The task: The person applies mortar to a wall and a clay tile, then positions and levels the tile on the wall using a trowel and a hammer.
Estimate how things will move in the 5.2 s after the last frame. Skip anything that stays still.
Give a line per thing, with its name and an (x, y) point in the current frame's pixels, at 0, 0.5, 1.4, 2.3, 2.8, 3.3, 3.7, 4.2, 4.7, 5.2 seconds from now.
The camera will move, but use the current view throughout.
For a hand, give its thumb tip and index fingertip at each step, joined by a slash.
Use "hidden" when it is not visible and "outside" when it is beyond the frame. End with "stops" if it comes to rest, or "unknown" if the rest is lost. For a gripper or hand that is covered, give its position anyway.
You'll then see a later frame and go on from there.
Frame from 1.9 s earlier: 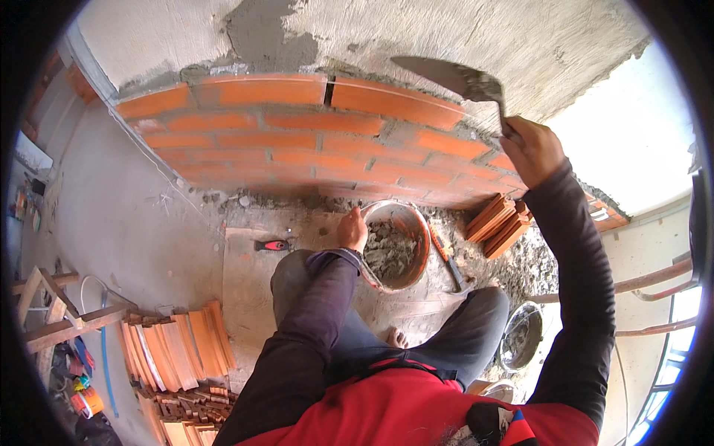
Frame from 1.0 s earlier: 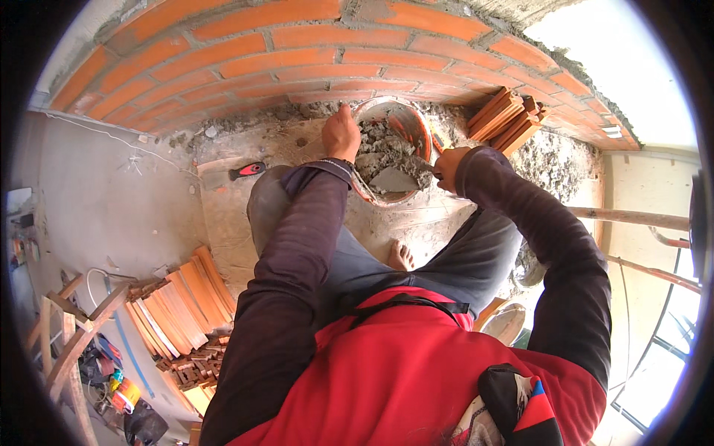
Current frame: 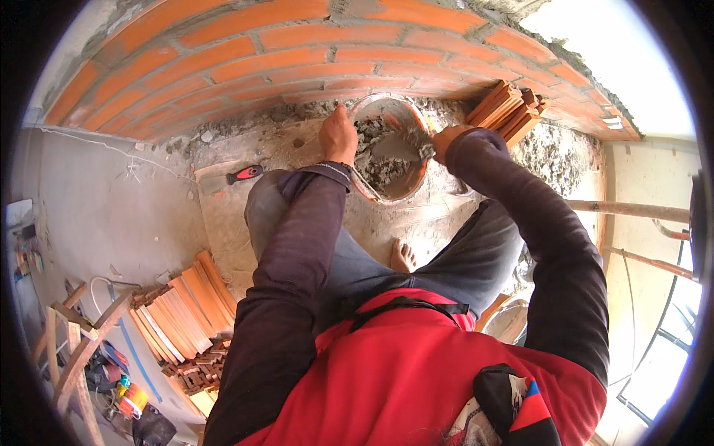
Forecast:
pointed steel masonry trowel: (406, 146) (408, 129) (413, 159) (410, 174) (422, 137) (327, 102) (325, 24) (347, 12) (325, 8) (287, 19)
orange mortar bucket: (389, 148) (388, 149) (394, 151) (390, 150) (373, 149) (366, 148) stops
left hand: (339, 104)/(347, 119) (336, 106)/(342, 117) (351, 99)/(356, 114) (345, 102)/(349, 115) (311, 119)/(317, 127) (346, 122)/(319, 115) (364, 125)/(343, 114) (367, 125)/(347, 115) (371, 126)/(354, 118) (371, 124)/(353, 116)
right hand: (439, 155)/(449, 153) (447, 150)/(448, 146) (453, 182)/(453, 174) (444, 175)/(459, 171) (466, 162)/(471, 157) (450, 110)/(441, 103) (397, 34)/(401, 33) (410, 40)/(418, 36) (397, 38)/(403, 40) (340, 39)/(346, 34)

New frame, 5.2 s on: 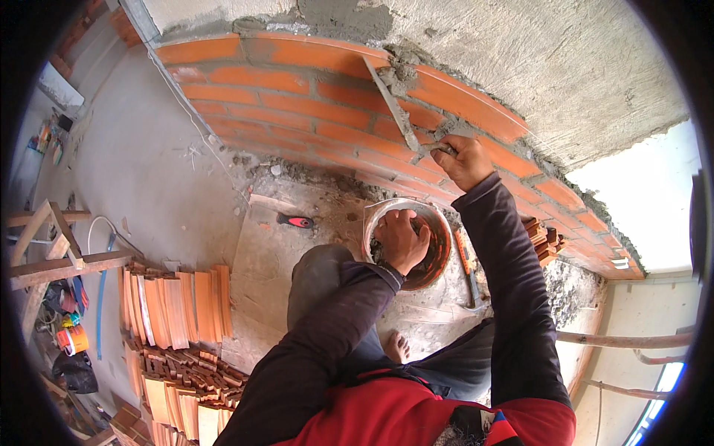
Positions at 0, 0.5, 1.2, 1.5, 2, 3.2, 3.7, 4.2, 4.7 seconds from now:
pointed steel masonry trowel: (400, 116) (444, 125) (473, 49) (477, 56) (459, 54) (459, 56) (457, 82) (450, 77) (476, 81)
left hand: (423, 228)/(411, 215) (414, 223)/(401, 211) (414, 212)/(399, 201) (415, 209)/(398, 200) (416, 208)/(399, 198) (414, 207)/(398, 198) (415, 206)/(400, 198) (413, 205)/(396, 198) (387, 190)/(374, 186)
right hand: (433, 154)/(438, 150) (471, 170)/(478, 167) (529, 88)/(530, 93) (542, 120)/(543, 115) (516, 102)/(523, 94) (507, 108)/(519, 102) (531, 110)/(532, 120) (506, 95)/(513, 102) (528, 137)/(538, 136)

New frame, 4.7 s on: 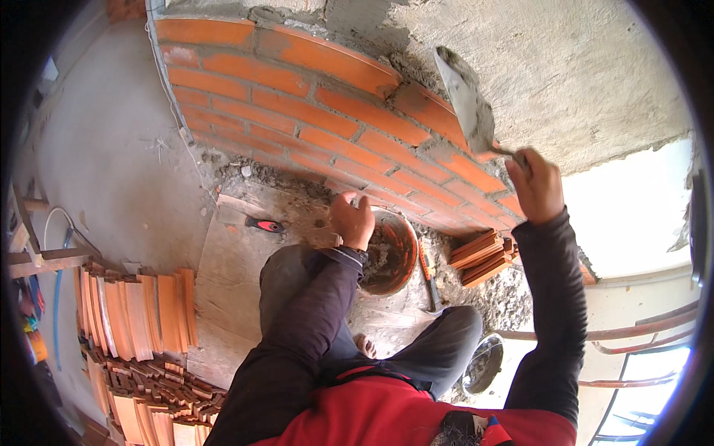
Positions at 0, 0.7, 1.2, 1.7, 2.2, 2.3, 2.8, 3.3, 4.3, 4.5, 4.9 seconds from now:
pointed steel masonry trowel: (471, 109) (399, 159) (384, 139) (381, 138) (437, 168) (439, 172) (395, 148) (410, 158) (454, 173) (464, 178) (481, 189)
left hand: (364, 198)/(351, 193) (305, 174)/(294, 173) (324, 186)/(312, 182) (326, 191)/(316, 185) (326, 191)/(314, 184) (324, 191)/(312, 184) (340, 191)/(328, 185) (330, 187)/(316, 181) (317, 220)/(303, 210) (305, 248)/(294, 237) (317, 246)/(303, 235)
right hand: (509, 162)/(516, 161) (407, 217)/(404, 215) (374, 186)/(378, 187) (380, 188)/(387, 189) (432, 212)/(439, 211) (434, 219)/(440, 219) (391, 201)/(398, 200) (413, 212)/(419, 206) (454, 219)/(456, 215) (466, 221)/(468, 216) (486, 230)/(486, 225)

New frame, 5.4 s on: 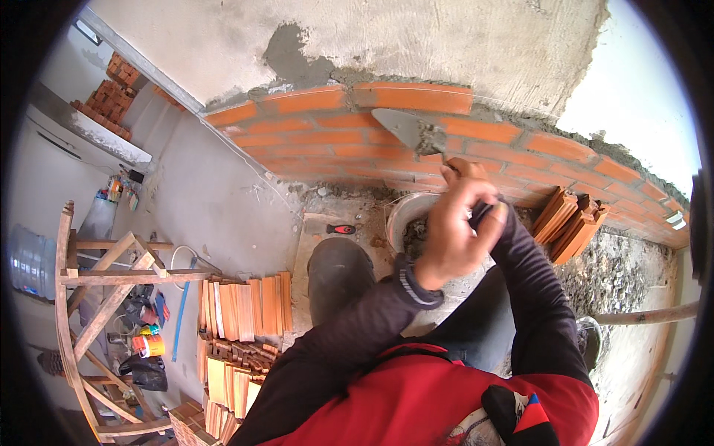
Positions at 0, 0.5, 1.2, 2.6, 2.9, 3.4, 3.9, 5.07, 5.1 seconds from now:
pointed steel masonry trowel: (416, 134) (416, 136) (406, 146) (395, 143) (395, 131) (460, 210) (441, 245) (421, 135) (417, 131)
left hand: (502, 211)/(493, 197) (500, 230)/(495, 209) (465, 237)/(465, 215) (469, 227)/(464, 207) (474, 231)/(468, 211) (472, 309)/(478, 294) (446, 337)/(451, 330) (446, 327)/(455, 320) (446, 326)/(455, 320)
right hand: (445, 170)/(450, 167) (432, 174)/(440, 175) (415, 187)/(426, 187) (404, 180)/(411, 190) (407, 171)/(414, 174) (496, 223)/(495, 211) (465, 231)/(467, 228) (439, 183)/(453, 182) (434, 172)/(449, 171)

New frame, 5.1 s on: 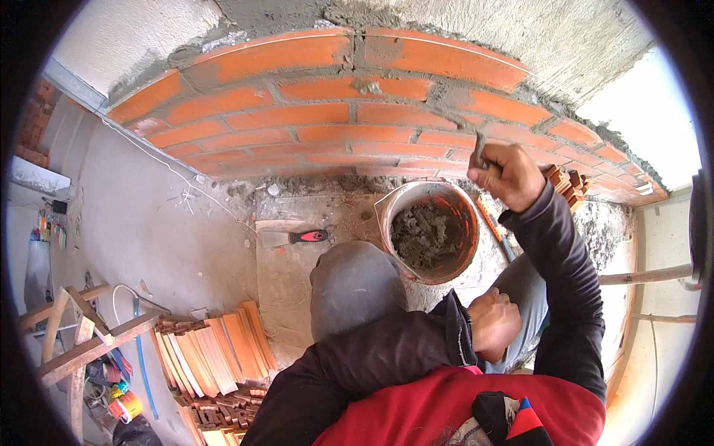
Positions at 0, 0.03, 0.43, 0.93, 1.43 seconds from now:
pointed steel masonry trowel: (441, 113) (440, 107) (436, 58) (443, 85) (411, 84)
right hand: (472, 178)/(485, 175) (471, 165)/(483, 163) (491, 106)/(513, 122) (503, 125)/(518, 144) (473, 118)/(486, 145)

